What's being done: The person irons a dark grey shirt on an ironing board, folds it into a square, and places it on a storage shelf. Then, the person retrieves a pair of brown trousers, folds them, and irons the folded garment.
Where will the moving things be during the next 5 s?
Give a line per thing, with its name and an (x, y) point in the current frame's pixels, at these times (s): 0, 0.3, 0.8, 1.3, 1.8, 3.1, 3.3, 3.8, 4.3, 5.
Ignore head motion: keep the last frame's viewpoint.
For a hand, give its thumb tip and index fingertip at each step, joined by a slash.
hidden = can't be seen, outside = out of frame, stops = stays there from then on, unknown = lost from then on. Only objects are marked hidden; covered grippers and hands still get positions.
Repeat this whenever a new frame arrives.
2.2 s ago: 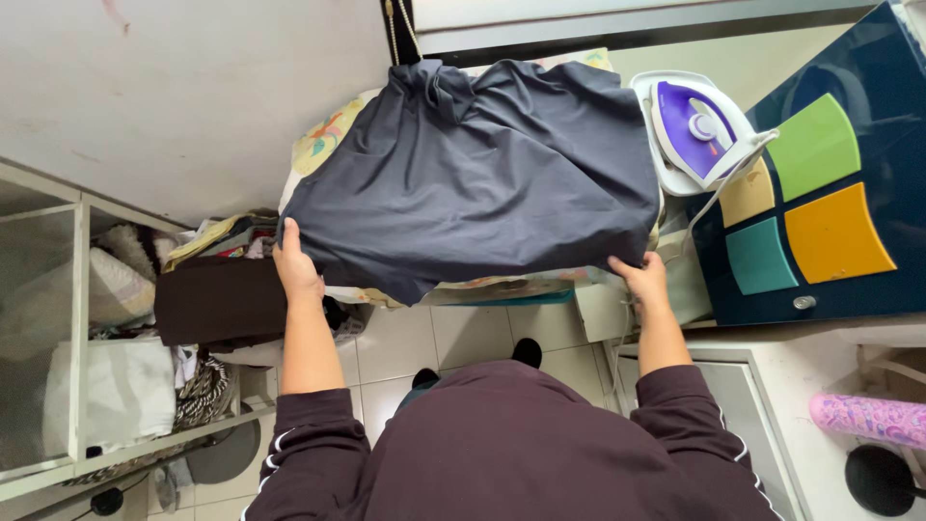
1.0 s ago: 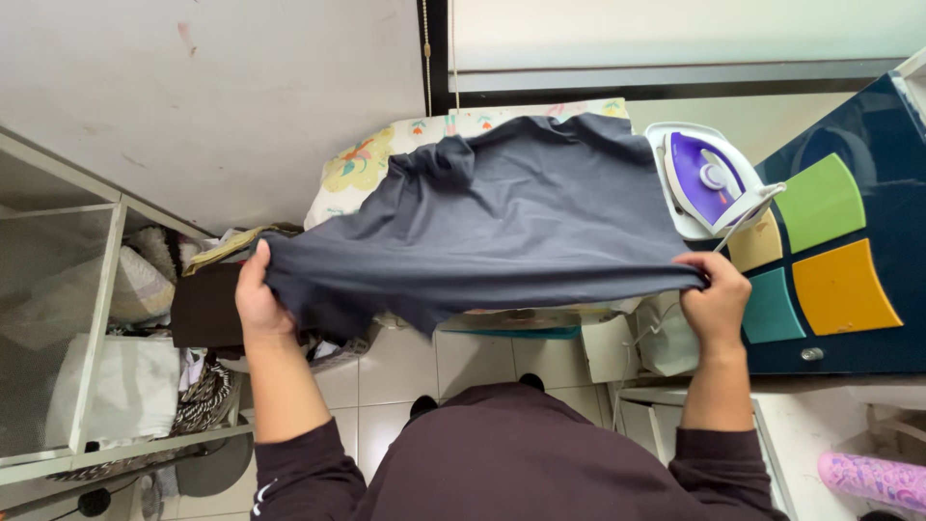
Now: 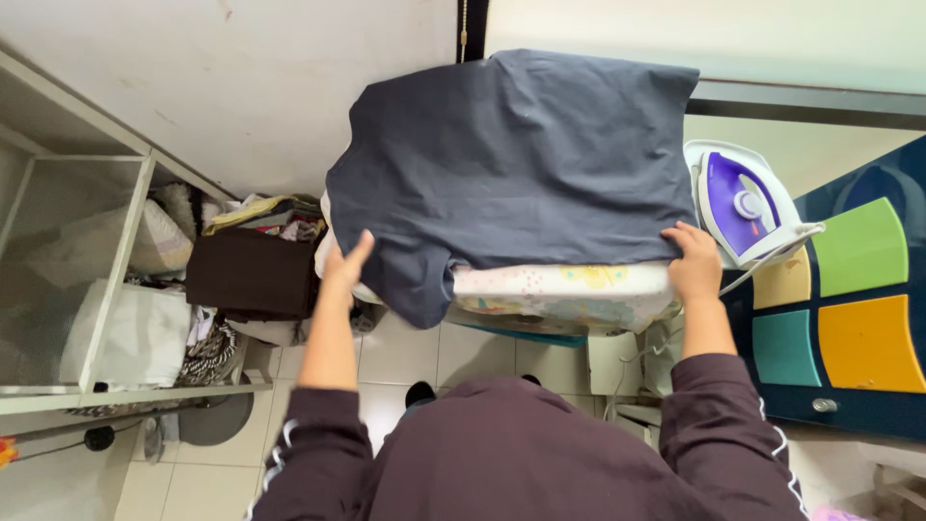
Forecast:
dark grey shirt: (509, 174) (508, 185) (512, 184) (529, 192) (546, 199) (535, 195) (535, 195) (529, 189) (507, 204) (514, 209)
purple and white iron: (747, 210) (747, 210) (747, 210) (747, 210) (747, 210) (521, 288) (487, 234) (439, 244) (420, 264) (567, 282)
left hand: (372, 238)/(362, 236) (366, 274)/(345, 251) (459, 294)/(465, 278) (436, 301)/(440, 303) (437, 307)/(440, 311) (414, 279)/(401, 252) (390, 274)/(376, 253) (354, 203)/(339, 211) (328, 212)/(327, 210) (321, 224)/(325, 215)
right hand: (685, 258)/(668, 236) (702, 255)/(689, 249) (531, 258)/(520, 233) (466, 290)/(441, 271) (513, 269)/(496, 244) (493, 276)/(489, 249) (476, 211)/(479, 186) (446, 228)/(452, 197) (432, 264)/(434, 236) (558, 281)/(561, 247)

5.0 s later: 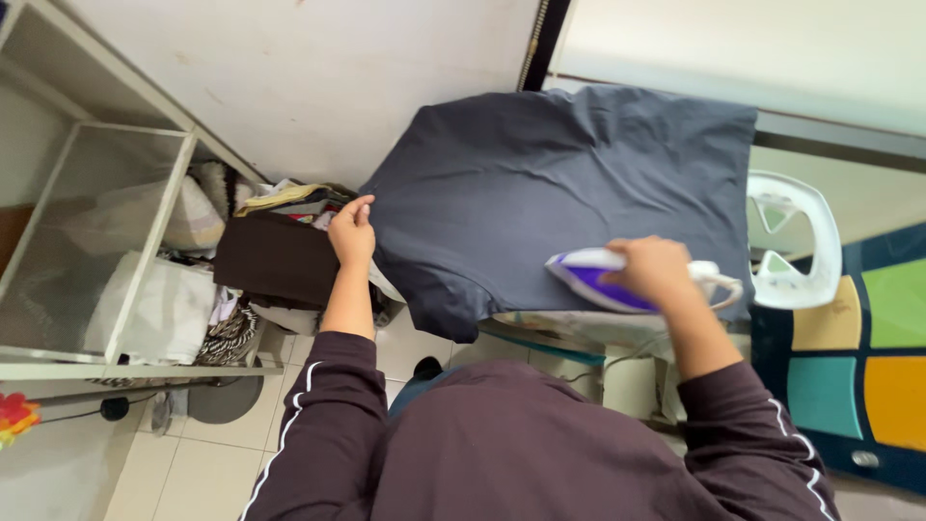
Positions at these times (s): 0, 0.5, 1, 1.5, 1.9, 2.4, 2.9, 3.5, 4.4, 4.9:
dark grey shirt: (564, 205) (561, 184) (561, 184) (561, 184) (561, 184) (561, 184) (561, 184) (546, 176) stops
purple and white iron: (634, 279) (597, 242) (614, 265) (709, 243) (752, 201) (749, 265) (781, 223) (799, 225) stops
left hand: (365, 206)/(369, 198) (493, 231)/(487, 203) (493, 234)/(486, 203) (569, 268)/(549, 212) (589, 266)/(566, 207) (602, 274)/(586, 221) (570, 295)/(580, 263) (522, 268)/(534, 247) (371, 108)/(368, 93) (355, 153)/(354, 159)
right hand: (603, 280)/(608, 247) (567, 244)/(572, 215) (587, 276)/(578, 245) (673, 241)/(682, 216) (717, 192)/(738, 172) (704, 265)/(713, 240) (764, 202)/(797, 188) (617, 256)/(607, 241) (744, 206)/(750, 199) (736, 203)/(735, 201)

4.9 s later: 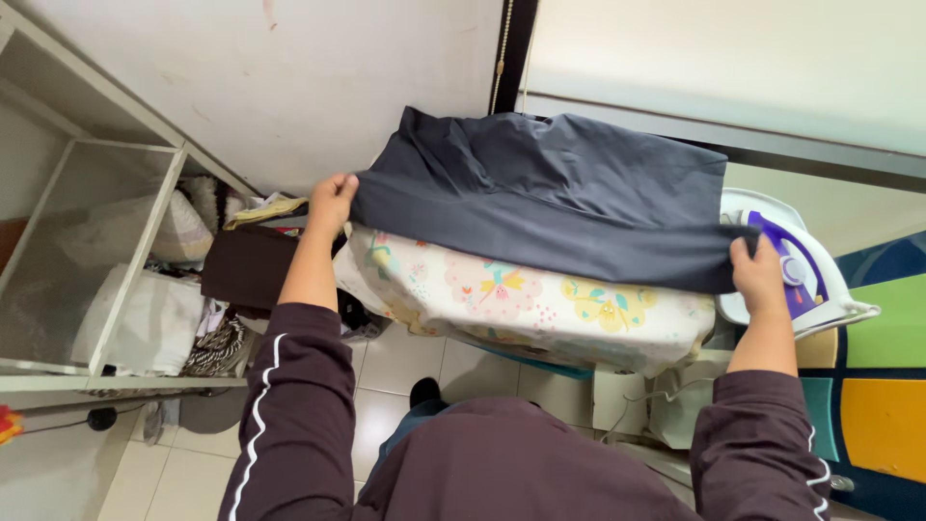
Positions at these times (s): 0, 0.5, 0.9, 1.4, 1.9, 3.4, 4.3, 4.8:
dark grey shirt: (543, 200) (538, 206) (530, 205) (530, 205) (554, 235) (539, 225) (544, 232) (530, 214)
left hand: (358, 179)/(357, 184) (372, 222)/(352, 220) (456, 231)/(448, 215) (405, 259)/(403, 230) (354, 246)/(343, 241) (382, 238)/(371, 231) (360, 237)/(358, 228) (428, 251)/(416, 219)
right hand: (734, 238)/(734, 235) (731, 257)/(746, 257) (680, 246)/(702, 237) (673, 265)/(699, 241) (502, 231)/(509, 205) (474, 251)/(488, 233) (507, 187)/(517, 191) (487, 230)/(491, 196)

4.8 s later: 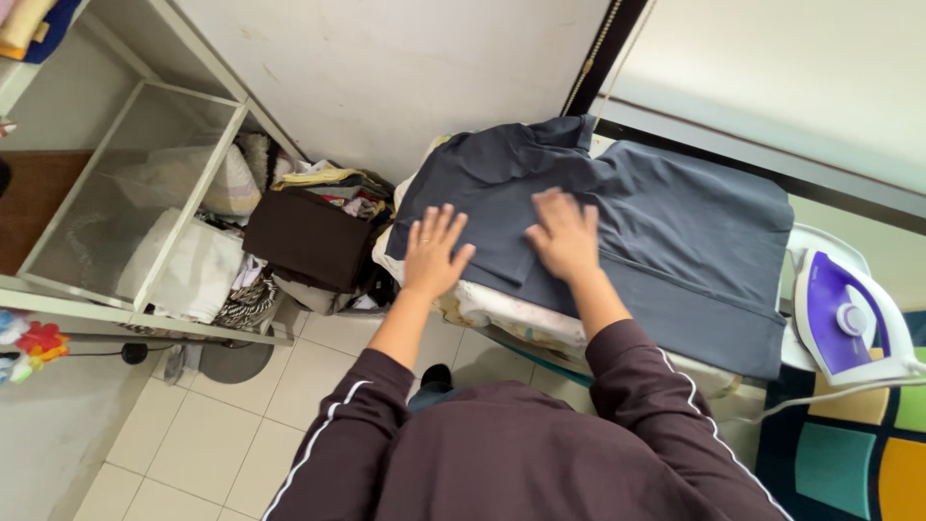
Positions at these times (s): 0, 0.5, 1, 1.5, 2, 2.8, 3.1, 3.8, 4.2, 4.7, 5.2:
dark grey shirt: (600, 239) (600, 239) (611, 205) (609, 242) (619, 252) (619, 236) (633, 231) (626, 209) (658, 210) (636, 230) (620, 236)
left hand: (471, 247)/(462, 214) (530, 278)/(536, 240) (497, 266)/(526, 248) (451, 299)/(488, 283) (547, 259)/(549, 232) (531, 148)/(517, 131) (518, 118)/(499, 114) (567, 132)/(564, 120) (619, 186)/(617, 170) (623, 259)/(618, 252) (618, 259)/(602, 243)
right hand: (533, 233)/(541, 199) (620, 292)/(634, 263) (664, 311)/(654, 280) (712, 365)/(675, 328) (664, 281)/(667, 252) (679, 204)/(675, 176) (773, 191)/(781, 188) (758, 228)/(789, 203) (749, 304)/(765, 281) (772, 308)/(780, 308) (761, 309)/(778, 303)

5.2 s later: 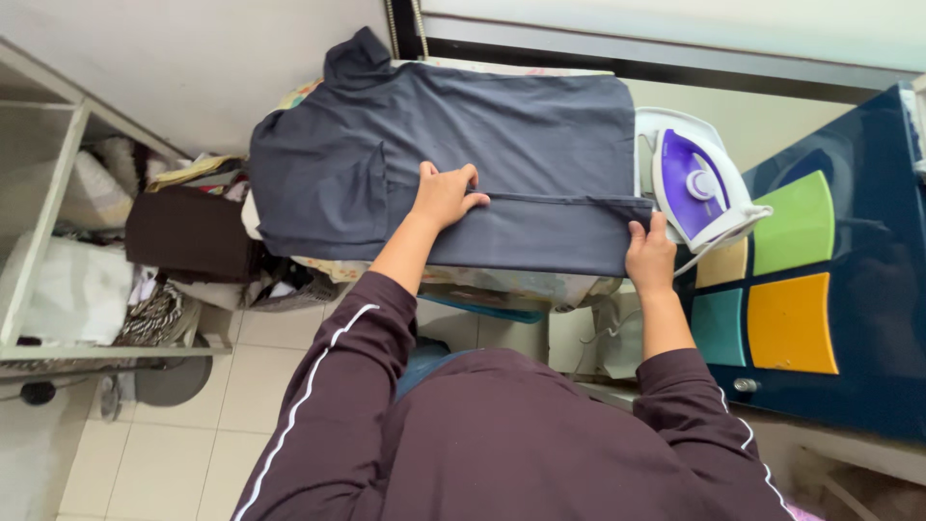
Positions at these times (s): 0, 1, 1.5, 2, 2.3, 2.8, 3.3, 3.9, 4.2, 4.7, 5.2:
dark grey shirt: (449, 166) (454, 194) (422, 200) (429, 172) (429, 172) (429, 172) (416, 147) (434, 172) (448, 185) (461, 204) (459, 200)
left hand: (487, 197)/(471, 184) (286, 234)/(283, 232) (334, 232)/(327, 209) (435, 244)/(437, 207) (426, 237)/(427, 206) (295, 117)/(287, 107) (294, 100)/(304, 109) (300, 134)/(296, 105) (283, 133)/(285, 119) (435, 184)/(426, 144) (403, 138)/(406, 122)
right hand: (634, 224)/(649, 215) (459, 210)/(460, 178) (470, 234)/(481, 209) (501, 203)/(502, 183) (541, 142)/(558, 113) (424, 98)/(431, 61) (412, 51)/(424, 42) (420, 148)/(425, 124) (490, 161)/(476, 119) (577, 129)/(566, 111) (636, 109)/(631, 98)

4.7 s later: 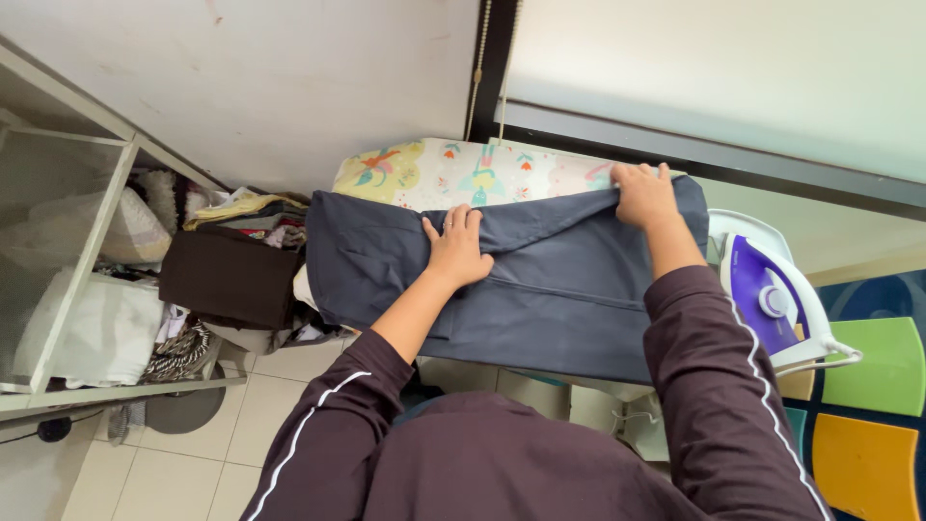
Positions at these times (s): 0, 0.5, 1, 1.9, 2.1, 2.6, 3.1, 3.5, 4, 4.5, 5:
left hand: (484, 257)/(477, 217) (451, 205)/(456, 190) (422, 226)/(437, 199) (504, 264)/(501, 251) (492, 274)/(486, 257) (331, 178)/(325, 167) (334, 170)/(326, 171) (338, 173)/(334, 177) (348, 210)/(341, 211) (379, 240)/(364, 212) (356, 272)/(361, 228)
right hand: (624, 202)/(614, 184) (687, 189)/(682, 178) (739, 244)/(729, 237) (628, 254)/(630, 231) (627, 252)/(645, 230) (549, 220)/(558, 219) (586, 217)/(596, 236) (469, 250)/(466, 214) (466, 271)/(457, 235) (407, 209)/(413, 192) (424, 299)/(405, 261)

